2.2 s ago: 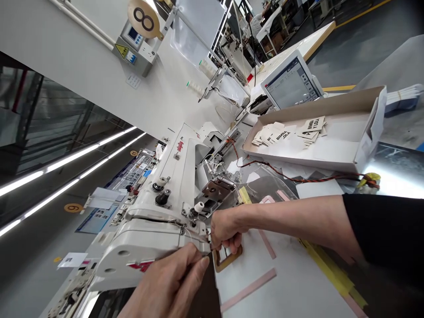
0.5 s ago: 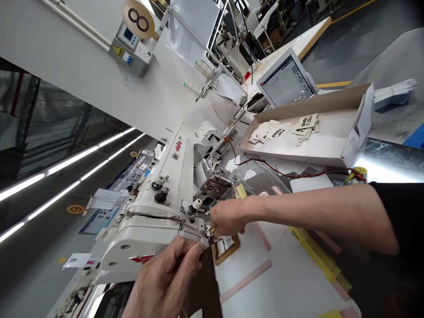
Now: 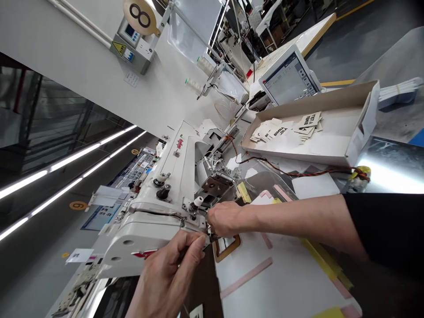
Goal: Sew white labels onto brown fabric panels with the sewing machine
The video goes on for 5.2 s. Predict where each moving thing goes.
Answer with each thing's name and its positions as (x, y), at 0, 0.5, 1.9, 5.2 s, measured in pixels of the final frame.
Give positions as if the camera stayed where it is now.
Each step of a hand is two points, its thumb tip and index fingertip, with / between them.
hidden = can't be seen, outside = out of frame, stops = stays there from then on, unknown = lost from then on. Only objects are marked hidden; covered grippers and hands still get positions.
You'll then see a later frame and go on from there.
left hand: (203, 243)/(202, 252) (199, 246)/(201, 245) (209, 261)/(215, 255) (232, 312)/outside
right hand: (212, 235)/(212, 226) (230, 242)/(230, 243) (214, 233)/(219, 224) unknown

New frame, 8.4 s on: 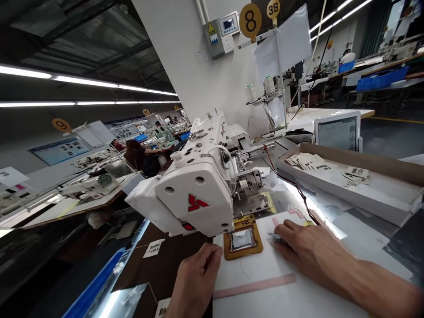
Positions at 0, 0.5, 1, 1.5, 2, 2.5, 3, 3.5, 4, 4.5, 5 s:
black thread snips: (276, 237) (276, 241) (275, 242) (275, 241) (276, 241) (276, 242) (276, 242) (276, 244) (276, 244) (273, 241) (273, 253)
left hand: (222, 249)/(221, 260) (232, 240)/(229, 247) (225, 242)/(217, 256) (231, 236)/(227, 249) (241, 240)/(235, 247) (238, 234)/(236, 238) (230, 242)/(229, 250) (234, 239)/(228, 251) (231, 236)/(227, 247) (249, 257)/(243, 267) (261, 262)/(258, 277)
right hand: (283, 241)/(286, 244) (284, 243)/(285, 245) (286, 244)/(286, 248) (287, 243)/(284, 246) (291, 245)/(286, 248) (291, 245)/(286, 248) (289, 245)/(285, 246) (288, 247)/(284, 245) (287, 246)/(284, 245) (281, 249)/(279, 248) (287, 250)/(285, 260)

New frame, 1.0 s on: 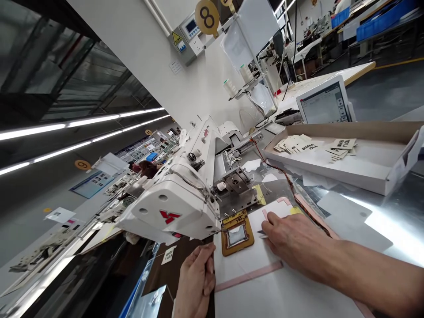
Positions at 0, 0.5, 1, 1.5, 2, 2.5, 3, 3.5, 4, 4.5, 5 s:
black thread snips: (264, 234) (263, 234) (263, 234) (263, 235) (263, 234) (265, 236) (264, 236) (252, 237) (256, 247) (257, 252) (271, 244)
left hand: (216, 243)/(212, 256) (218, 237)/(220, 248) (225, 240)/(225, 246) (225, 235)/(227, 238) (219, 243)/(221, 250) (220, 240)/(221, 250) (219, 237)/(220, 247) (228, 255)/(229, 264) (238, 259)/(242, 271) (245, 254)/(247, 265) (230, 250)/(233, 265)
right hand: (273, 235)/(273, 238) (274, 233)/(272, 237) (277, 235)/(272, 239) (277, 235)/(273, 238) (276, 235)/(272, 237) (275, 237)/(272, 236) (274, 237)/(272, 236) (258, 243)/(258, 242) (266, 242)/(268, 251) (272, 251)/(266, 254) (291, 248)/(284, 254)

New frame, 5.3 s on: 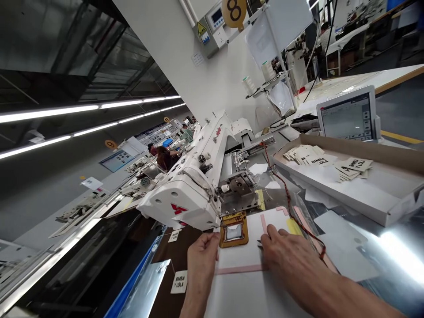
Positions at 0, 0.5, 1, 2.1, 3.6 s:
black thread snips: (260, 245) (259, 248) (259, 249) (274, 257) (274, 257)
right hand: (279, 260)/(269, 256) (275, 256)/(268, 256) (274, 257)/(267, 256) (229, 229)/(234, 225) (233, 224)/(234, 230)

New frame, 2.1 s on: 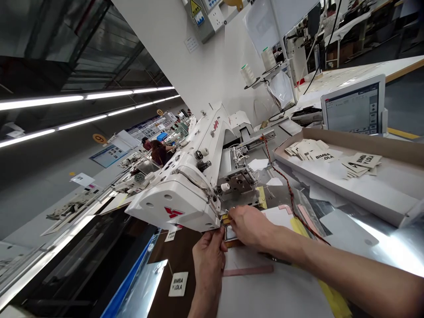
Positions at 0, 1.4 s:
left hand: (222, 226)/(220, 246) (216, 240)/(216, 239)

